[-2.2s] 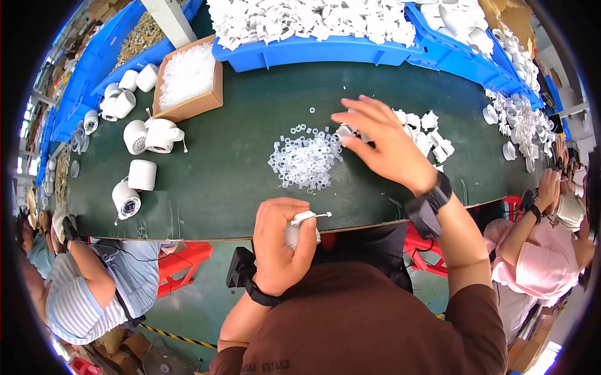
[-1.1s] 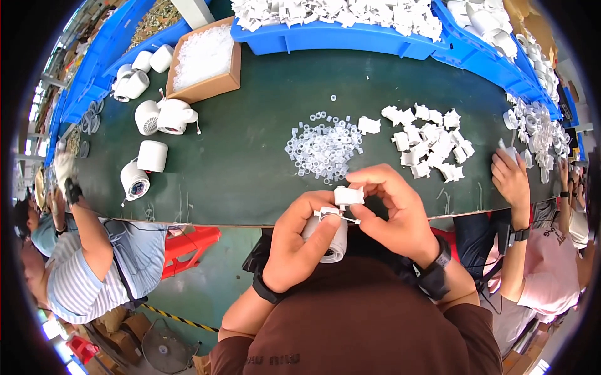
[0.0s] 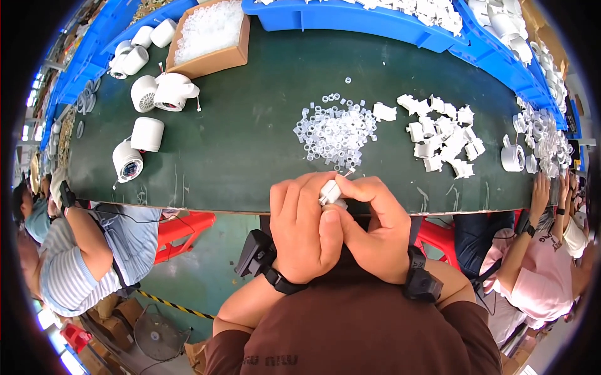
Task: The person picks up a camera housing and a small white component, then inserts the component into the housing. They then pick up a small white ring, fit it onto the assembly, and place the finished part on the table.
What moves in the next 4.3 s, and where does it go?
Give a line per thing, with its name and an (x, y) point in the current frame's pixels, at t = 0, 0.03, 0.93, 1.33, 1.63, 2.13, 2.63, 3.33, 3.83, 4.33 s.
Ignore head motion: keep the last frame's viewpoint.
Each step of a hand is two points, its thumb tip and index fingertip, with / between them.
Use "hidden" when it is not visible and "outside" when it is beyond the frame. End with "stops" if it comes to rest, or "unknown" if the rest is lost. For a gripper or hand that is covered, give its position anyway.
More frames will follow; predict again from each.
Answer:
white cylindrical camera housing: (334, 206) (335, 207) (326, 209) (329, 210) (330, 212) (322, 214) (174, 122) stops
white cylindrical camera housing: (513, 157) (513, 157) (513, 157) (513, 157) (513, 157) (513, 157) (513, 157) (359, 194) (330, 209) (330, 213)
small translucent white ring: hidden hidden (358, 155) (341, 192) (339, 193) (337, 192) hidden hidden hidden hidden
left hand: (332, 208)/(329, 174) (333, 208)/(329, 175) (335, 202)/(333, 184) (334, 203)/(335, 185) (337, 206)/(335, 188) (333, 202)/(327, 195) (176, 156)/(140, 146) (361, 235)/(356, 174) (336, 217)/(329, 180) (327, 205)/(330, 191)
right hand: (334, 212)/(337, 184) (334, 212)/(336, 183) (367, 163)/(363, 149) (355, 203)/(344, 192) (345, 202)/(337, 191) (349, 194)/(339, 184) (488, 138)/(503, 131) (372, 230)/(392, 168) (351, 238)/(341, 191) (345, 203)/(342, 195)

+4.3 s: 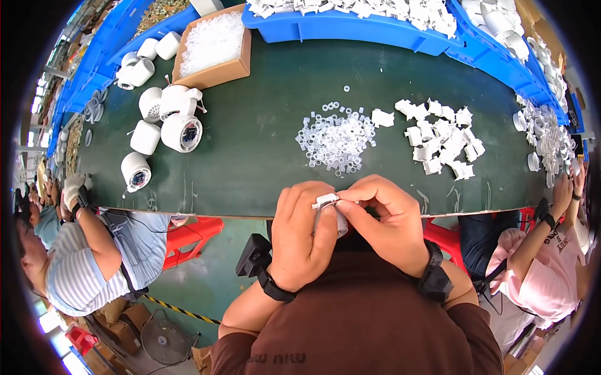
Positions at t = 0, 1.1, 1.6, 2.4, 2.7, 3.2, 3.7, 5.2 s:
white cylindrical camera housing: (333, 217) (317, 213) (326, 203) (312, 221) (320, 219) (326, 216) (327, 216) (153, 133)
small white plastic component: (382, 118) (351, 200) (332, 197) (319, 201) (329, 203) (339, 199) (334, 202) hidden
small translucent white ring: hidden hidden hidden hidden hidden (374, 146) (340, 196) hidden
left hand: (329, 210)/(331, 196) (319, 199)/(320, 190) (322, 208)/(324, 177) (330, 209)/(326, 188) (330, 210)/(332, 187) (336, 208)/(335, 190) (336, 209)/(334, 191) (154, 135)/(127, 127)
right hand: (346, 207)/(342, 200) (353, 215)/(340, 183) (338, 213)/(331, 178) (333, 214)/(330, 183) (353, 196)/(350, 194) (375, 157)/(377, 152) (349, 201)/(342, 191) (369, 190)/(364, 181)

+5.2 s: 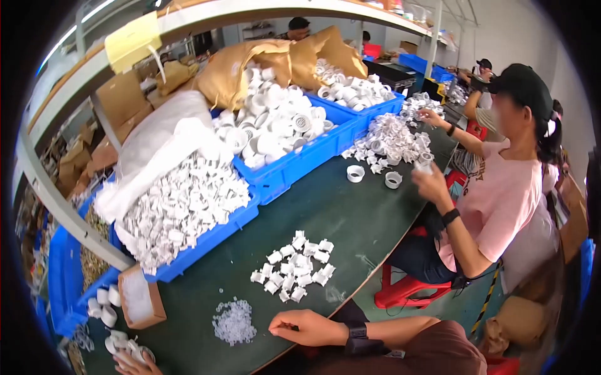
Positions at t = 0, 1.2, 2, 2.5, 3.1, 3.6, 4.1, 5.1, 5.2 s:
white cylindrical camera housing: (141, 356) (135, 343) stops
white cylindrical camera housing: hidden (369, 217) (369, 217) (376, 204) (312, 282) (245, 359) (246, 363) stops
left hand: (143, 357)/(121, 354) (164, 313)/(158, 307) (187, 295)/(164, 284) (220, 345)/(202, 331) (260, 364)/(252, 352) (257, 362)/(233, 348) (261, 358)/(242, 347) (249, 360)/(246, 353) (243, 359)/(246, 357)
right hand: (276, 334)/(272, 330) (293, 322)/(290, 321) (304, 313)/(301, 312) (371, 212)/(378, 195) (317, 294)/(308, 263) (262, 368)/(244, 346) (254, 363)/(238, 354) (262, 357)/(252, 350) (281, 341)/(271, 333)

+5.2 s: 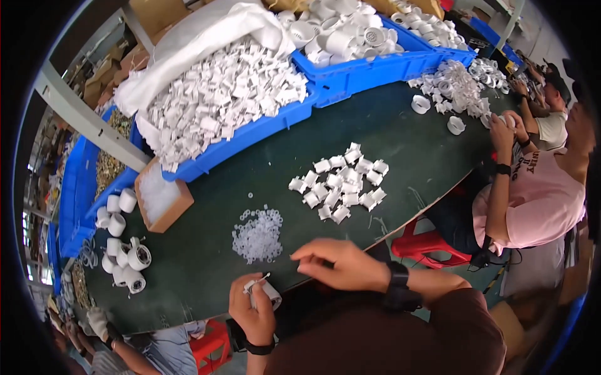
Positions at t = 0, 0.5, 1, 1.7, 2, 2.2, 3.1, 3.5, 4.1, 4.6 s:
white cylindrical camera housing: (266, 295) (265, 292) (283, 301) (256, 299) (254, 291) (252, 291) (265, 300) stops
small white plastic component: hidden (334, 212) (291, 266) (279, 284) (265, 283) (264, 283) (275, 284) (277, 279) (278, 282) (274, 278)
small translucent white ring: hidden hidden hidden hidden hidden hidden hidden (280, 247) (277, 280) (271, 277)
left hand: (256, 286)/(260, 283) (260, 282)/(264, 280) (285, 284)/(298, 282) (260, 286)/(257, 278) (260, 288)/(255, 272) (260, 291)/(255, 273) (275, 289)/(268, 275) (281, 285)/(271, 271) (283, 287)/(271, 274) (278, 285)/(267, 281)
right hand: (304, 270)/(295, 258) (343, 216)/(332, 209) (298, 270)/(286, 258) (289, 291)/(267, 275) (275, 290)/(253, 272) (274, 291)/(253, 273) (301, 247)/(296, 241) (287, 245)/(282, 240) (286, 279)/(277, 276) (278, 277)/(273, 273)

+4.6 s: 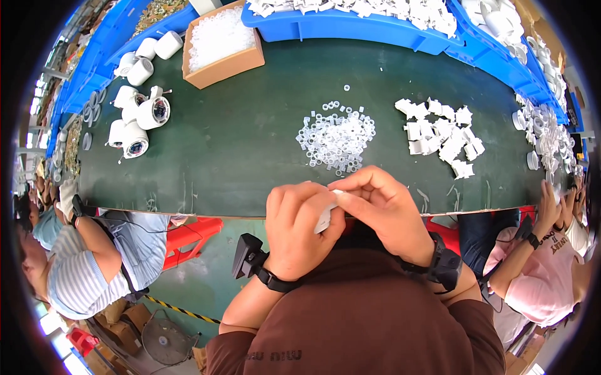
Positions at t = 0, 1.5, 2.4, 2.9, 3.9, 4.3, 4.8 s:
white cylindrical camera housing: (323, 219) (164, 124) stops
white cylindrical camera housing: hidden (392, 191) (323, 213) (319, 214) (325, 215) (344, 228) (315, 214)
small white plastic component: hidden hidden (419, 149) (419, 149) (421, 143) (378, 194) (361, 200)
left hand: (330, 206)/(330, 197) (359, 235)/(360, 186) (334, 215)/(324, 187) (324, 210)/(322, 190) (330, 203)/(329, 194) (352, 215)/(353, 205) (317, 197)/(320, 186)
right hand: (345, 197)/(341, 189) (396, 217)/(411, 156) (348, 205)/(343, 196) (346, 212)/(340, 205) (413, 151)/(425, 138) (379, 194)/(376, 175) (360, 208)/(353, 173)

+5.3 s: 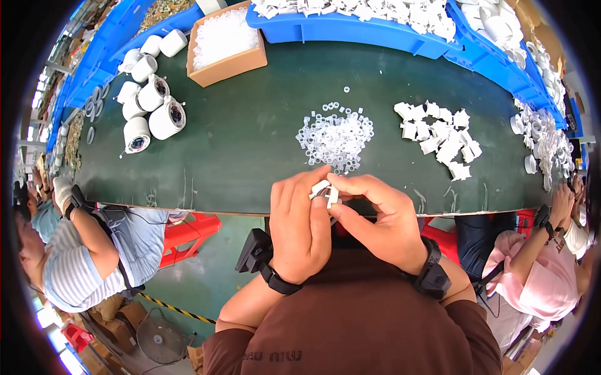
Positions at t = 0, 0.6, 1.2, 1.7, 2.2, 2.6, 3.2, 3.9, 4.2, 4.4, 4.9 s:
white cylindrical camera housing: (324, 200) (324, 215) (322, 215) (330, 218) (329, 216) (325, 219) (314, 215) (145, 100) hidden hidden hidden
small white plastic component: (332, 195) (330, 196) (340, 197) (345, 201) (336, 202) (340, 201) (330, 203) hidden hidden hidden hidden
small translucent white ring: hidden hidden (352, 169) (364, 190) (340, 201) (343, 200) (331, 199) hidden hidden hidden hidden
left hand: (318, 200)/(325, 169) (335, 208)/(330, 182) (334, 207)/(336, 185) (341, 211)/(342, 191) (335, 214)/(335, 194) (336, 209)/(333, 202) (325, 210)/(323, 201) (170, 110)/(153, 87) (195, 96)/(167, 73) (256, 155)/(241, 125) (293, 173)/(286, 155)
right hand: (338, 210)/(330, 177) (339, 210)/(334, 185) (362, 170)/(362, 165) (372, 191)/(366, 184) (349, 206)/(342, 199) (353, 199)/(344, 191) (340, 199)/(329, 191) (376, 194)/(373, 189) (381, 194)/(376, 187) (442, 172)/(447, 164) (487, 177)/(510, 166)

